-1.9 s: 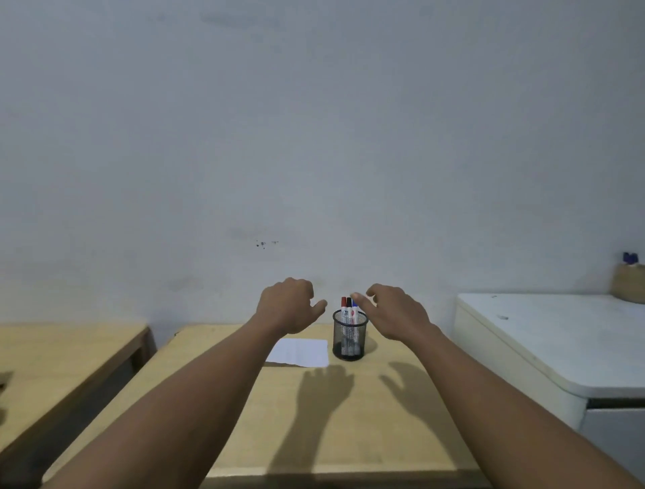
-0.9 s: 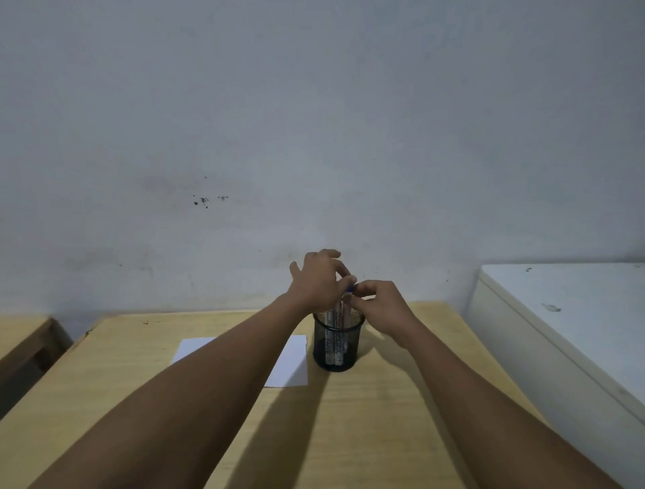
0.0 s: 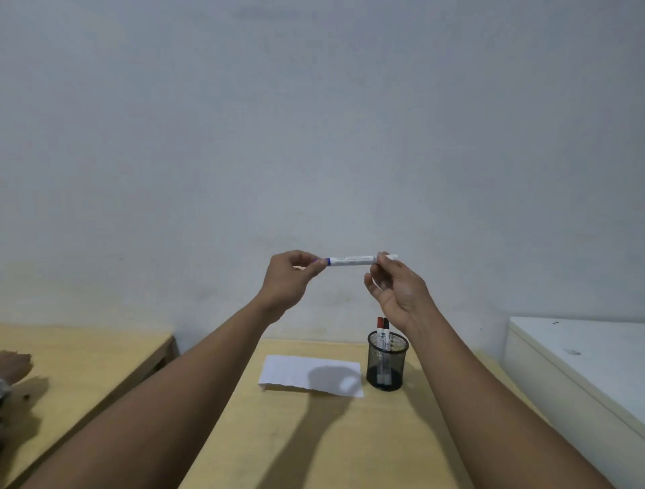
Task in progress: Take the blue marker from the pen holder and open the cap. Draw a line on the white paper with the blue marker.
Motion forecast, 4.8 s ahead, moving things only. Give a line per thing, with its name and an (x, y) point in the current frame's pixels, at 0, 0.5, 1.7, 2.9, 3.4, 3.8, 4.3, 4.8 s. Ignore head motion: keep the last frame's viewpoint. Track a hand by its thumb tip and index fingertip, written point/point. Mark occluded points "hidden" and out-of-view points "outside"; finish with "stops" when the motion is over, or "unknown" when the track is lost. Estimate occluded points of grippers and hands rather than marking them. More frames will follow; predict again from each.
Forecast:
blue marker: (355, 260) (340, 295) (295, 338) (292, 340) (292, 341) (293, 340) (319, 306) (375, 278)
blue marker cap: (324, 262) (307, 309) (264, 380) (262, 383) (263, 383) (262, 383) (262, 373) (327, 299)
left hand: (325, 259)/(323, 265) (311, 309)/(304, 313) (265, 377)/(269, 378) (263, 379)/(267, 374) (263, 381)/(267, 373) (263, 381)/(267, 374) (265, 372)/(270, 369) (331, 301)/(334, 294)
right hand: (373, 258)/(375, 257) (318, 295)/(318, 302) (275, 345)/(280, 350) (272, 345)/(273, 354) (270, 348)/(273, 356) (272, 346)/(274, 355) (298, 307)/(296, 312) (346, 282)/(346, 287)

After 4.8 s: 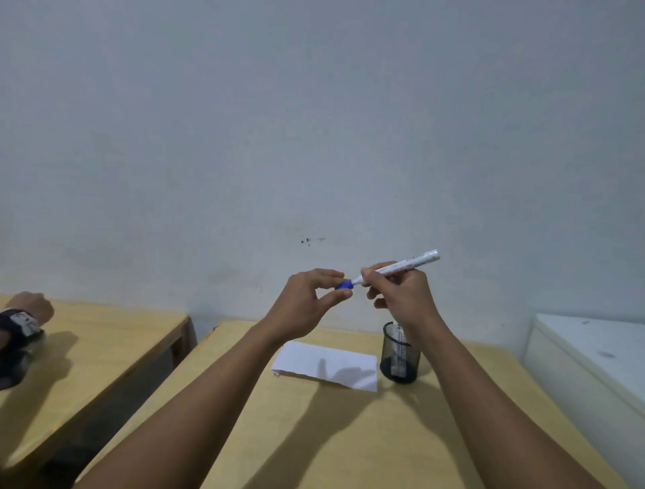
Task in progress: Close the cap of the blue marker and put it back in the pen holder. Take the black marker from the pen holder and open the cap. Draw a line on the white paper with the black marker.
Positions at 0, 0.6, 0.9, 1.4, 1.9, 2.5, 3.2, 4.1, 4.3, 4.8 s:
blue marker: (396, 267) (421, 254) (408, 269) (417, 313) (410, 340) stops
black marker: (402, 351) (402, 351) (402, 351) (402, 351) (402, 345) (415, 264) (381, 257) (324, 306) (322, 324) (314, 336)
blue marker cap: (345, 286) (388, 260) (396, 257) (422, 288) (412, 314) (406, 314) stops
black marker cap: (402, 314) (402, 314) (402, 314) (402, 314) (403, 315) (401, 234) (340, 269) (278, 335) (280, 352) (279, 363)
left hand: (349, 289)/(351, 282) (394, 260)/(385, 259) (412, 252)/(396, 259) (407, 290)/(402, 284) (406, 305)/(402, 312) (400, 226)/(409, 234) (342, 275)/(334, 273) (284, 336)/(282, 339) (286, 351)/(285, 353) (281, 360)/(284, 365)
right hand: (365, 270)/(364, 275) (402, 243)/(410, 258) (407, 269)/(409, 268) (415, 303)/(423, 279) (414, 314)/(409, 303) (419, 266)/(417, 267) (361, 251)/(356, 262) (310, 306)/(307, 312) (300, 320)/(307, 326) (292, 336)/(293, 340)

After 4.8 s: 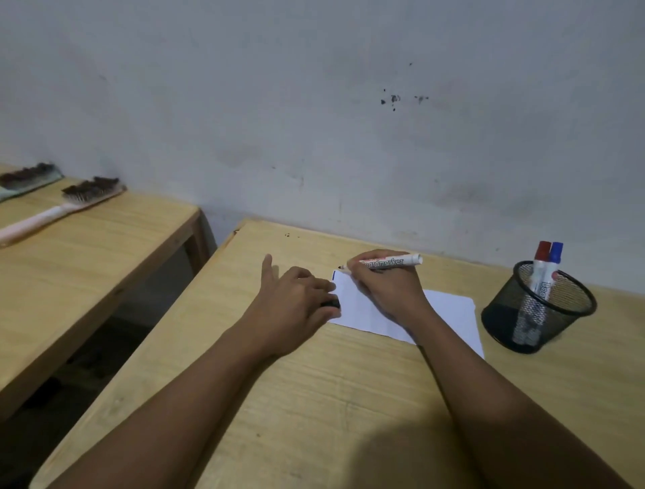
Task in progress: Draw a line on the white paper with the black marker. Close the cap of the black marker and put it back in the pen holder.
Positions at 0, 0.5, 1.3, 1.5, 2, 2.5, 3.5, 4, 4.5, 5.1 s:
black marker: (382, 263) (378, 262) (378, 264) (379, 262) (471, 224) outside outside outside (567, 287) (547, 295)
red marker: (532, 289) (532, 289) (532, 289) (532, 289) (532, 289) (532, 289) (532, 289) (532, 289) (532, 289) (582, 252)
black marker cap: (332, 302) (330, 307) (330, 306) (331, 305) (331, 307) (624, 213) outside outside (588, 247) (559, 251)
red marker cap: (543, 251) (543, 251) (543, 251) (543, 251) (543, 251) (543, 251) (543, 251) (543, 251) (543, 251) (586, 192)
left hand: (338, 303)/(339, 306) (336, 305)/(338, 308) (337, 307)/(337, 302) (336, 307)/(336, 303) (338, 306)/(333, 313) outside/(642, 204) outside outside/(641, 188) (561, 253)/(544, 233) (590, 190)/(593, 176)
right hand: (352, 263)/(352, 267) (348, 260)/(352, 272) (347, 266)/(349, 274) (347, 264)/(349, 273) (427, 211)/(422, 216) outside outside outside (586, 261)/(590, 230) outside

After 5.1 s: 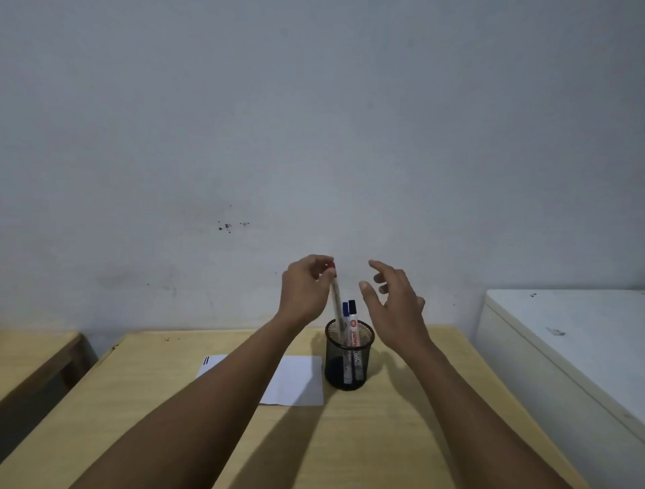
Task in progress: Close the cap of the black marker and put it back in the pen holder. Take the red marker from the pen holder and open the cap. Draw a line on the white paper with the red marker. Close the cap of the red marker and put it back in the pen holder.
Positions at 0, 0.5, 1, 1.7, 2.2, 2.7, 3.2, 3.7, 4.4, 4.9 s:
red marker: (338, 305) (356, 240) (315, 253) (252, 320) (239, 335) (241, 342) (239, 341) (239, 342) (274, 309) (339, 272)
red marker cap: (332, 269) (304, 242) (258, 271) (184, 376) (197, 388) (198, 388) (197, 389) (198, 390) (196, 388) (266, 292)
left hand: (331, 268)/(334, 260) (305, 243)/(295, 241) (259, 271)/(257, 270) (192, 372)/(188, 371) (200, 384)/(204, 382) (200, 387)/(206, 379) (199, 388)/(206, 381) (198, 389)/(205, 382) (198, 385)/(205, 383) (273, 299)/(276, 285)
right hand: (363, 281)/(366, 262) (348, 232)/(347, 239) (279, 251)/(277, 259) (215, 320)/(228, 329) (211, 347)/(216, 351) (212, 351)/(216, 355) (211, 350)/(217, 353) (210, 354)/(215, 361) (241, 313)/(244, 308) (295, 266)/(292, 287)

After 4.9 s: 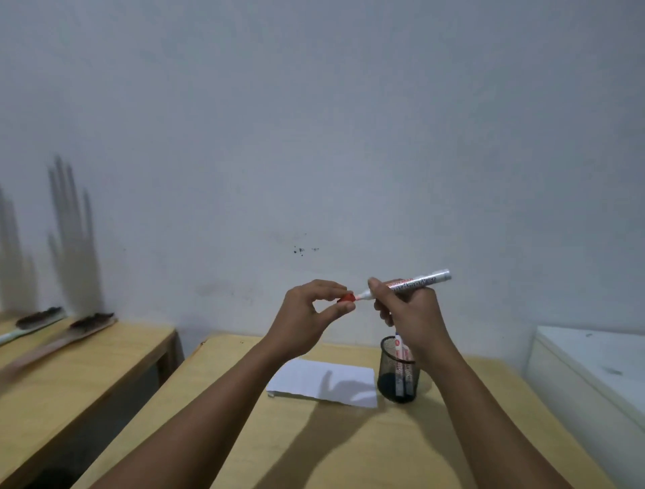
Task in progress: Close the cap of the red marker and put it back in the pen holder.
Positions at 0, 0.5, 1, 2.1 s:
red marker: (405, 286) (449, 277) (410, 301) (393, 356)
red marker cap: (347, 298) (396, 285) (408, 264) (393, 326)
left hand: (353, 303)/(354, 294) (399, 291)/(395, 286) (420, 271)/(412, 265) (394, 354)/(389, 340)
right hand: (371, 280)/(367, 296) (411, 266)/(403, 291) (415, 286)/(412, 275) (393, 329)/(390, 313)

